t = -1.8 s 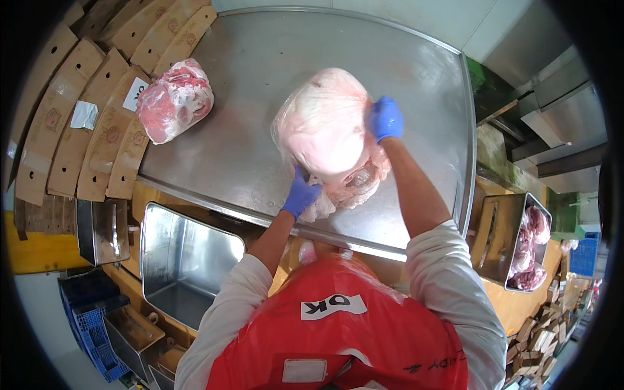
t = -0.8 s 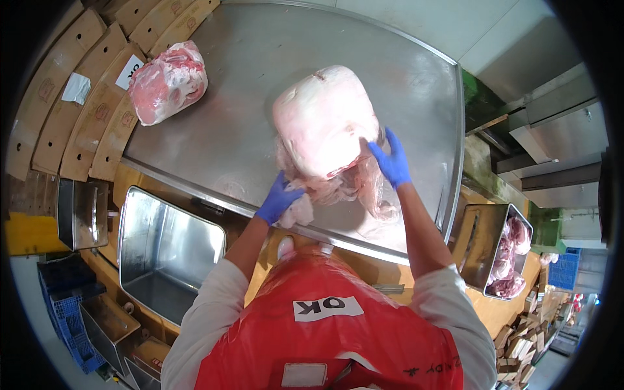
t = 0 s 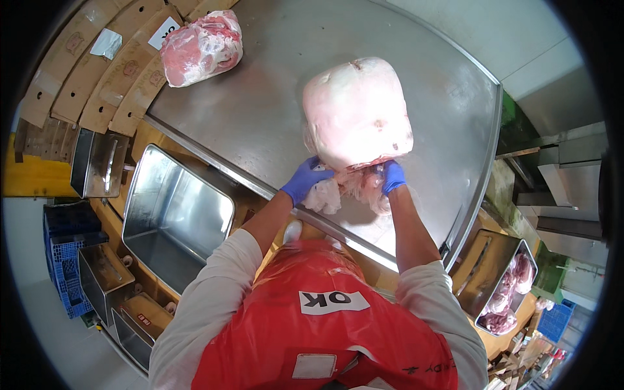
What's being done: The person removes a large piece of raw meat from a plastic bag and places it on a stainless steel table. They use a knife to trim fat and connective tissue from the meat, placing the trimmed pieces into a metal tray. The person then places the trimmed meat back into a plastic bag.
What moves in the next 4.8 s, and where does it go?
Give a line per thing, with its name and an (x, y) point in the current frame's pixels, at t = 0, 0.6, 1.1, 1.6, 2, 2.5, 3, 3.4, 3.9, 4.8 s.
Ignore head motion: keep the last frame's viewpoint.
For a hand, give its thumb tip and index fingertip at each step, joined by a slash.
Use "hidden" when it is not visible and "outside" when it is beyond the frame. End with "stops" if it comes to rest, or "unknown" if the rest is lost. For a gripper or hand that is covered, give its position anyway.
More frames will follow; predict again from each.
large pork leg with pale skin: (357, 114) (353, 143) (393, 155) (429, 186) (429, 186) (429, 186) (429, 186) (429, 186) (382, 182) (398, 250)
clear plastic bag: (351, 188) (345, 221) (373, 136) (389, 176) (404, 190) (394, 151) (385, 163) (387, 115) (266, 141) (428, 206)
left hand: (333, 173)/(328, 159) (343, 191)/(347, 177) (337, 141)/(338, 132) (355, 211)/(346, 157) (375, 174)/(377, 167) (401, 116)/(408, 111) (360, 151)/(379, 125) (376, 111)/(379, 111) (264, 131)/(270, 126) (433, 204)/(447, 204)
right hand: (382, 157)/(376, 153) (364, 200)/(358, 199) (406, 144)/(402, 144) (378, 174)/(377, 174) (389, 218)/(392, 207) (415, 192)/(421, 191) (419, 149)/(413, 140) (420, 72)/(407, 74) (371, 201)/(404, 164) (401, 215)/(444, 205)

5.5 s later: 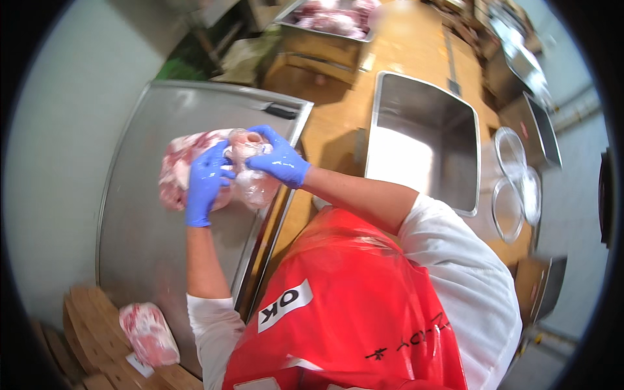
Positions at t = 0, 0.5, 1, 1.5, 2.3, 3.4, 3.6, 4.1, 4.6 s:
large pork leg with pale skin: (203, 169) (195, 155) (195, 155) (198, 158) (204, 165) (239, 182) (240, 185) (232, 159) outside
clear plastic bag: (251, 166) (485, 166) (495, 219) hidden hidden hidden hidden hidden hidden
left hand: (222, 154)/(229, 149) (210, 157)/(187, 144) (202, 165)/(181, 154) (179, 151)/(167, 153) (171, 180)/(166, 183) (210, 218)/(210, 207) (213, 215)/(212, 209) (196, 183)/(191, 188) outside
right hand: (248, 162)/(248, 136) (498, 161)/(504, 157) (502, 217)/(498, 218) (427, 146)/(427, 144) (228, 125)/(232, 116) (209, 137)/(215, 153) (210, 138)/(217, 154) (215, 90)/(213, 109) outside

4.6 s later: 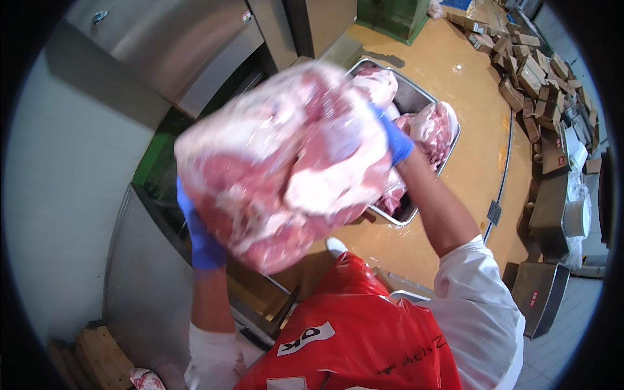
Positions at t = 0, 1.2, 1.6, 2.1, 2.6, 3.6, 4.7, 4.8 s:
large pork leg with pale skin: (285, 164) (381, 146) (381, 146) (381, 146) (381, 146) (381, 146) hidden hidden
black-handled knife: (273, 282) (273, 282) (273, 282) (273, 282) (268, 278) (233, 259) (261, 335) (259, 335)
plastic-wrapped red pork leg: (146, 380) (146, 380) (146, 380) (146, 380) (146, 380) (146, 380) (164, 355) (164, 357)
left hand: (188, 180)/(200, 158) (277, 274)/(264, 268) (274, 312)/(269, 312) (264, 340)/(261, 339) (266, 360)/(261, 360) (232, 373)/(229, 373) (151, 351)/(149, 353) (151, 353)/(148, 356)
right hand: (363, 106)/(343, 109) (384, 138)/(394, 128) (351, 145)/(356, 142) (288, 255)/(289, 249) (281, 286)/(289, 272) (245, 261)/(249, 253) (286, 342)/(288, 337) (284, 342)/(285, 336)

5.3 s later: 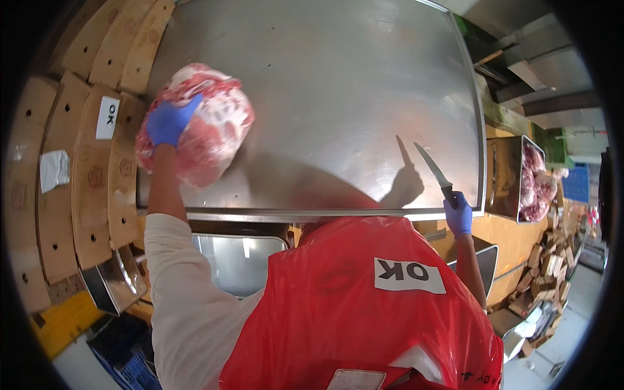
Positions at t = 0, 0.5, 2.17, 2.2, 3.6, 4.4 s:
black-handled knife: (440, 178) (420, 164) (475, 173) (476, 174) (462, 184) (497, 185)
plastic-wrapped red pork leg: (197, 125) (294, 146) (432, 169) (434, 170) (426, 168) (414, 164)
left hand: (199, 99)/(175, 104) (310, 135)/(268, 111) (428, 160)/(420, 159) (427, 159)/(420, 159) (446, 139)/(445, 131) (410, 140)/(395, 99)
right hand: (447, 200)/(452, 195) (431, 184)/(434, 177) (469, 176)/(469, 172) (469, 176)/(470, 171) (454, 202)/(455, 195) (501, 202)/(497, 187)

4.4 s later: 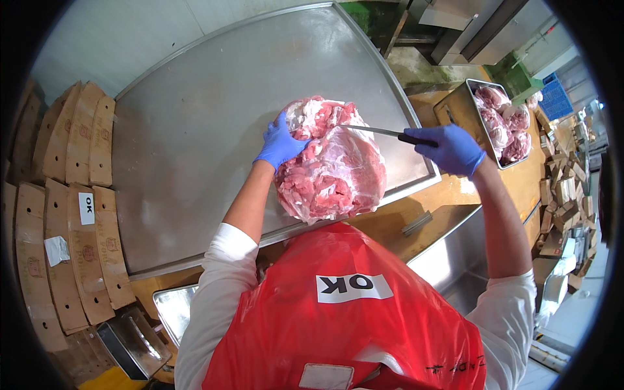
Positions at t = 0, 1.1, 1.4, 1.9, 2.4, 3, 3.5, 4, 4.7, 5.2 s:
black-handled knife: (390, 134) (390, 139) (385, 111) (383, 125) (374, 160) (362, 169) (356, 172) (349, 175) (352, 174) (356, 172)
plastic-wrapped red pork leg: (328, 160) (327, 161) (328, 161) (325, 161) (325, 163) (326, 161) (326, 155) (316, 155) stops
left hand: (310, 140)/(284, 111) (306, 147)/(284, 120) (305, 147)/(284, 121) (306, 147)/(286, 123) (302, 149)/(278, 126) (325, 131)/(332, 119) (327, 124)/(327, 115) (311, 117)/(308, 112) (323, 131)/(323, 131) (321, 126)/(317, 129)
right hand: (421, 151)/(411, 137) (423, 160)/(413, 142) (415, 112)/(405, 105) (409, 131)/(399, 121) (386, 183)/(385, 167) (374, 190)/(373, 175) (366, 192)/(366, 180) (358, 200)/(359, 199) (364, 197)/(365, 194) (368, 194)/(370, 190)

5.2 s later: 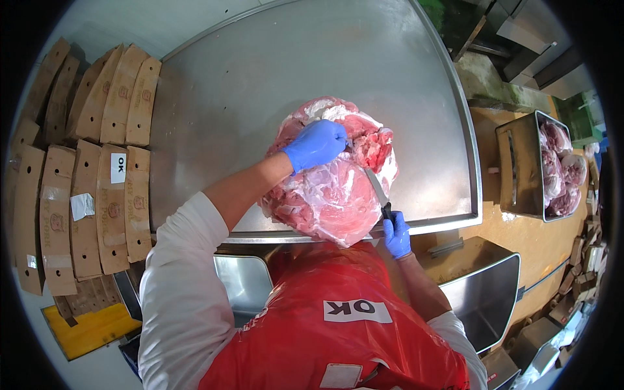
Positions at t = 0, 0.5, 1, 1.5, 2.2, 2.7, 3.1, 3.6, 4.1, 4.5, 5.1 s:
black-handled knife: (379, 193) (385, 190) (383, 174) (387, 186) (417, 183) (390, 183) (387, 196) (377, 203) (375, 202) (378, 205) (373, 194)
plastic-wrapped red pork leg: (330, 171) (324, 177) (325, 182) (322, 183) (326, 188) (329, 182) (337, 180) (343, 165) (345, 155) (341, 159) (350, 155)
left hand: (344, 140)/(340, 143) (331, 151)/(324, 151) (321, 153)/(320, 150) (312, 150)/(314, 152) (310, 153)/(310, 155) (306, 151)/(308, 148) (311, 169)/(311, 165) (325, 182)/(315, 165) (326, 177)/(322, 166) (319, 186)/(313, 167) (304, 149)/(297, 147)
right hand: (384, 220)/(389, 216) (400, 222)/(402, 214) (396, 199)/(410, 198) (398, 206)/(402, 212) (446, 217)/(455, 206) (427, 222)/(425, 189) (425, 240)/(422, 206) (407, 234)/(400, 212) (401, 235)/(396, 212) (404, 240)/(400, 216) (402, 227)/(395, 205)

